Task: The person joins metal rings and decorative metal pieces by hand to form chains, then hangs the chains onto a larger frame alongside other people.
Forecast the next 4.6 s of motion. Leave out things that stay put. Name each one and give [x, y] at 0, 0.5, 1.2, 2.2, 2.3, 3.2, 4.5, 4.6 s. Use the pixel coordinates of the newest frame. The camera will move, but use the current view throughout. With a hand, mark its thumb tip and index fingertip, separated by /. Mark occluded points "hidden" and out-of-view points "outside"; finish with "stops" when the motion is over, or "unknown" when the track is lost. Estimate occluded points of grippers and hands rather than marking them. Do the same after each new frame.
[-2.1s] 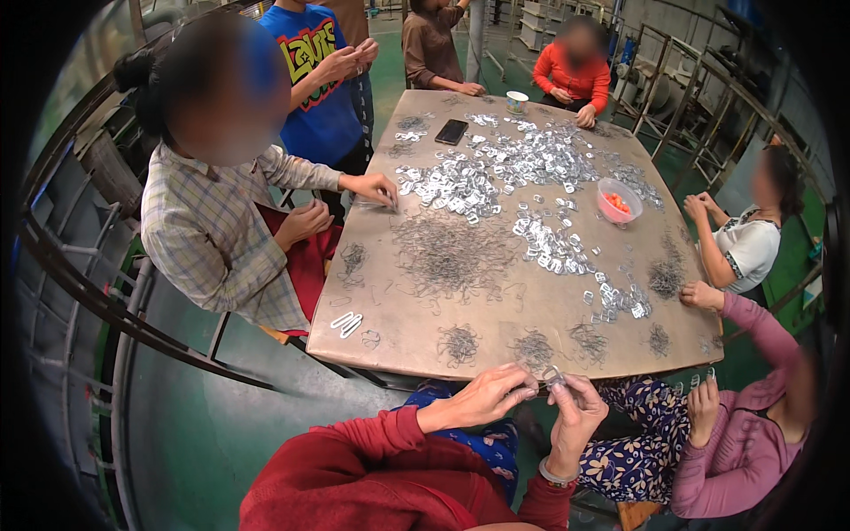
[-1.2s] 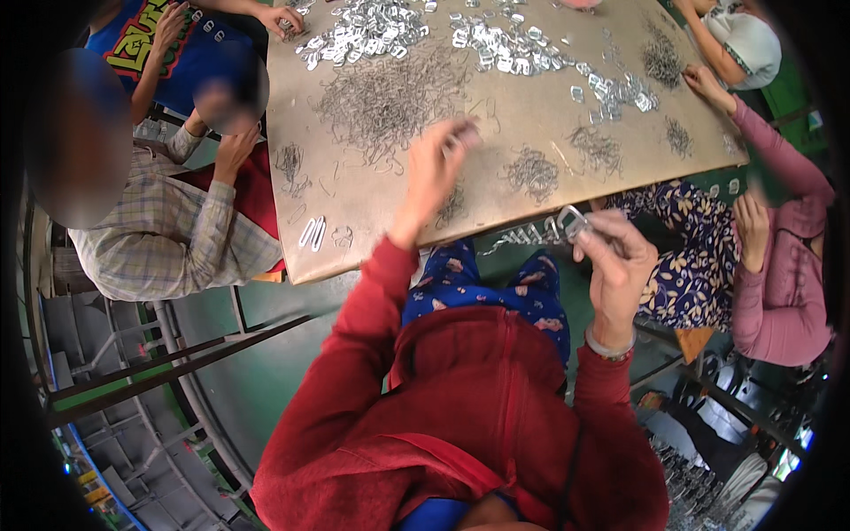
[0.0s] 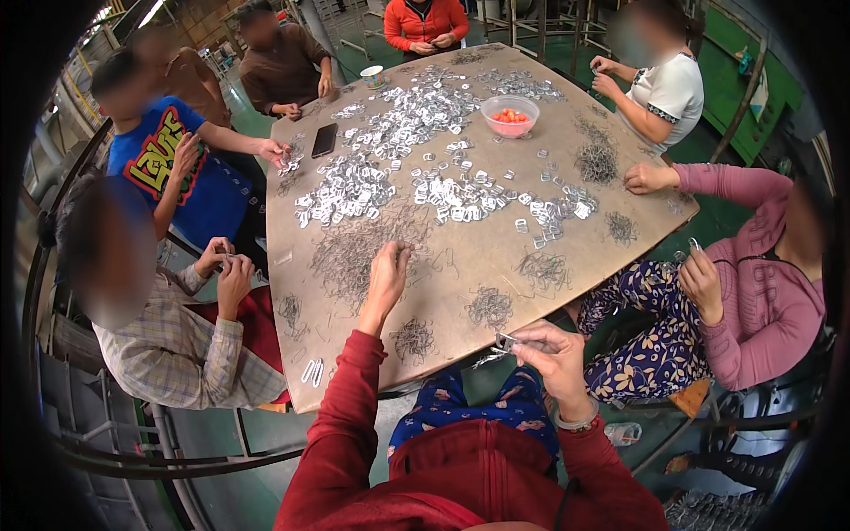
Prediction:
chain of silver buckles and wire hooks: [497, 348] [494, 348] [489, 361] [479, 348] [486, 348] [490, 355] [533, 350] [567, 349]
left hand: [407, 252]/[406, 249] [443, 277]/[447, 280] [491, 356]/[494, 354] [478, 344]/[476, 337] [486, 343]/[483, 336] [435, 278]/[434, 272] [523, 353]/[524, 344] [555, 353]/[556, 343]
right hand: [516, 348]/[514, 338] [509, 345]/[509, 331] [526, 334]/[521, 324] [502, 319]/[497, 305] [505, 330]/[505, 316] [507, 350]/[507, 340] [535, 353]/[539, 345] [562, 352]/[568, 340]

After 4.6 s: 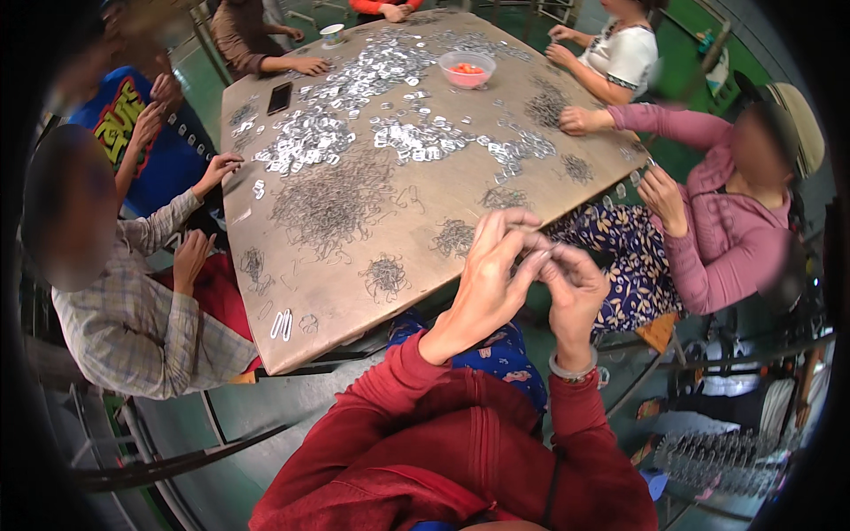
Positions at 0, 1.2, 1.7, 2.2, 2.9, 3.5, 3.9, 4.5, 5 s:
clear pink plastic bowl of small orange fruit: [466, 69] [466, 69] [466, 69] [466, 69] [466, 69] [466, 69] [466, 69] [471, 68] [467, 89]
left hand: [539, 254]/[540, 243] [509, 293]/[512, 288] [508, 289]/[513, 285] [521, 318]/[529, 308] [406, 364]/[419, 357] [403, 349]/[421, 349] [408, 346]/[424, 341] stops

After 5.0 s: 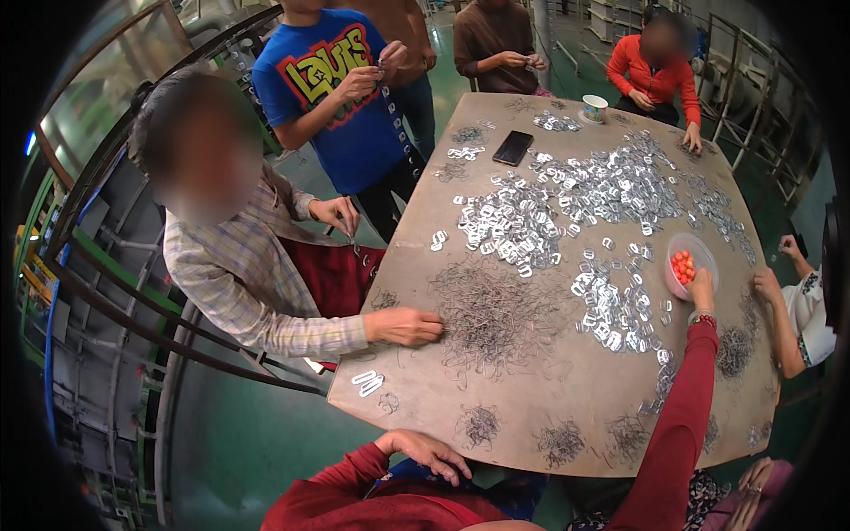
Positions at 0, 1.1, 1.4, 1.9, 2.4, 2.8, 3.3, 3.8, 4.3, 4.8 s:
short chain of silver buckles and wire hooks: hidden hidden hidden hidden [572, 455] [498, 518] [555, 484] [545, 494] [544, 512] [506, 511]
left hand: [452, 477]/[465, 477] [456, 469]/[472, 467] [456, 469]/[468, 462] [460, 471]/[474, 466] [463, 483]/[478, 478] [521, 361]/[520, 355] [515, 366]/[523, 354] [543, 481]/[547, 472] [538, 513]/[544, 510] [508, 508]/[511, 505]
right hand: [692, 279]/[696, 273] outside outside [617, 340]/[620, 328] [571, 453]/[577, 440] [492, 521]/[495, 512] [557, 492]/[569, 476] [548, 497]/[558, 489] [540, 517]/[546, 515] [616, 339]/[620, 334]

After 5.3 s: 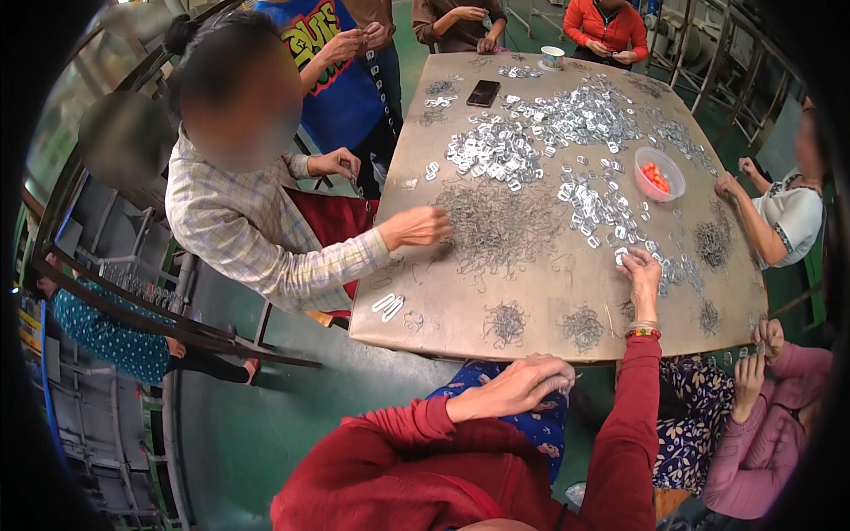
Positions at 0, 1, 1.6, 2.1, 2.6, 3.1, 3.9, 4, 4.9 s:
short chain of silver buckles and wire hooks: [564, 382] [599, 379] [608, 368] [593, 381] [591, 391] [583, 383] [582, 369] [591, 367] [596, 382]
left hand: [564, 383]/[567, 378] [589, 389]/[589, 382] [542, 266]/[545, 261] [542, 261]/[544, 252] [588, 388]/[588, 381] [578, 377]/[581, 373] [583, 369]/[583, 362] [589, 372]/[588, 365] [582, 387]/[582, 381]
right hand: [623, 255]/[627, 246] [605, 384]/[613, 370] [613, 379]/[621, 369] [600, 391]/[609, 380] [593, 392]/[599, 387] [618, 367]/[619, 358] [609, 348]/[615, 334] [610, 370]/[615, 356] [606, 384]/[612, 375]

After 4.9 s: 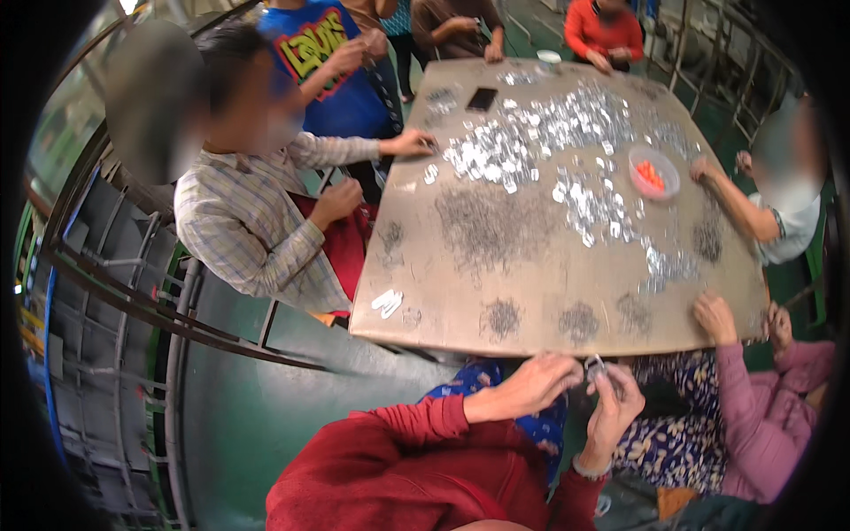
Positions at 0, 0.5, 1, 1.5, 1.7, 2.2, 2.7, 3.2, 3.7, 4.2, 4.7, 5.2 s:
short chain of silver buckles and wire hooks: [588, 370] [578, 377] [588, 374] [579, 377] [577, 382] [596, 376] [580, 375] [550, 378] [548, 366] [553, 352] [574, 365] [572, 368]
left hand: [574, 376]/[574, 370] [558, 279]/[571, 272] [550, 264]/[553, 257] [527, 235]/[525, 230] [560, 276]/[561, 273] [592, 375]/[592, 367] [573, 373]/[578, 367] [545, 376]/[545, 377] [544, 368]/[545, 368] [546, 360]/[548, 358] [564, 370]/[567, 363] [533, 255]/[535, 247]
right hand: [598, 372]/[604, 363] [591, 383]/[595, 378] [595, 381]/[602, 375] [588, 384]/[593, 378] [586, 382]/[594, 374] [598, 376]/[605, 372] [582, 380]/[587, 373] [612, 237]/[610, 233] [616, 236]/[615, 229] [562, 343]/[563, 330] [587, 364]/[591, 353] [582, 376]/[586, 367]

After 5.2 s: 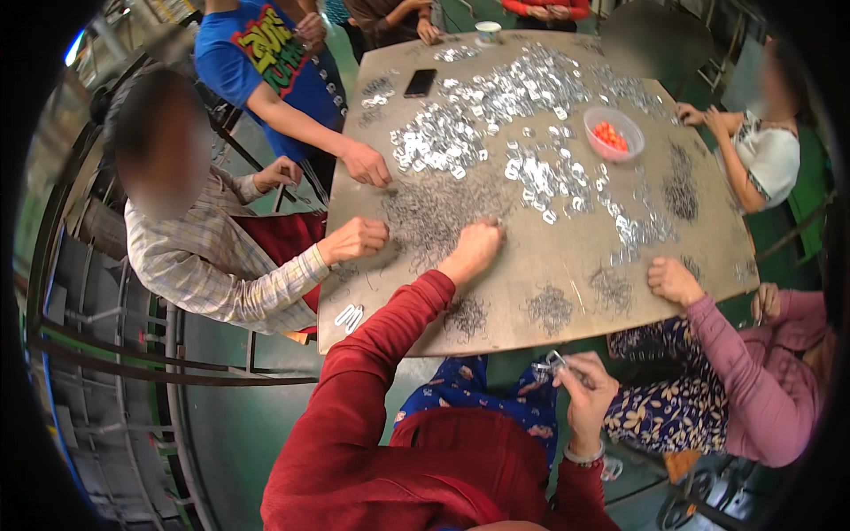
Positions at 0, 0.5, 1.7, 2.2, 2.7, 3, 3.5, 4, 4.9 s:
short chain of silver buckles and wire hooks: [549, 364] [552, 366] [577, 363] [556, 381] [546, 376] [544, 385] [536, 382] [557, 362] [542, 371]
silver metal buckle: hidden hidden hidden hidden hidden [641, 214] [591, 290] [564, 356] [552, 368]
left hand: [496, 243]/[497, 233] [474, 214]/[481, 205] [570, 363]/[572, 354] [556, 374]/[556, 370] [545, 377]/[549, 370] [544, 383]/[547, 377] [541, 383]/[544, 377] [545, 377]/[549, 368] [487, 244]/[477, 243]
right hand: [560, 371]/[563, 361] [566, 373]/[570, 366] [576, 365]/[582, 356] [634, 257]/[638, 252] [636, 225]/[643, 215] [637, 217]/[638, 212] [598, 292]/[588, 270] [566, 363]/[568, 346] [557, 380]/[559, 372]

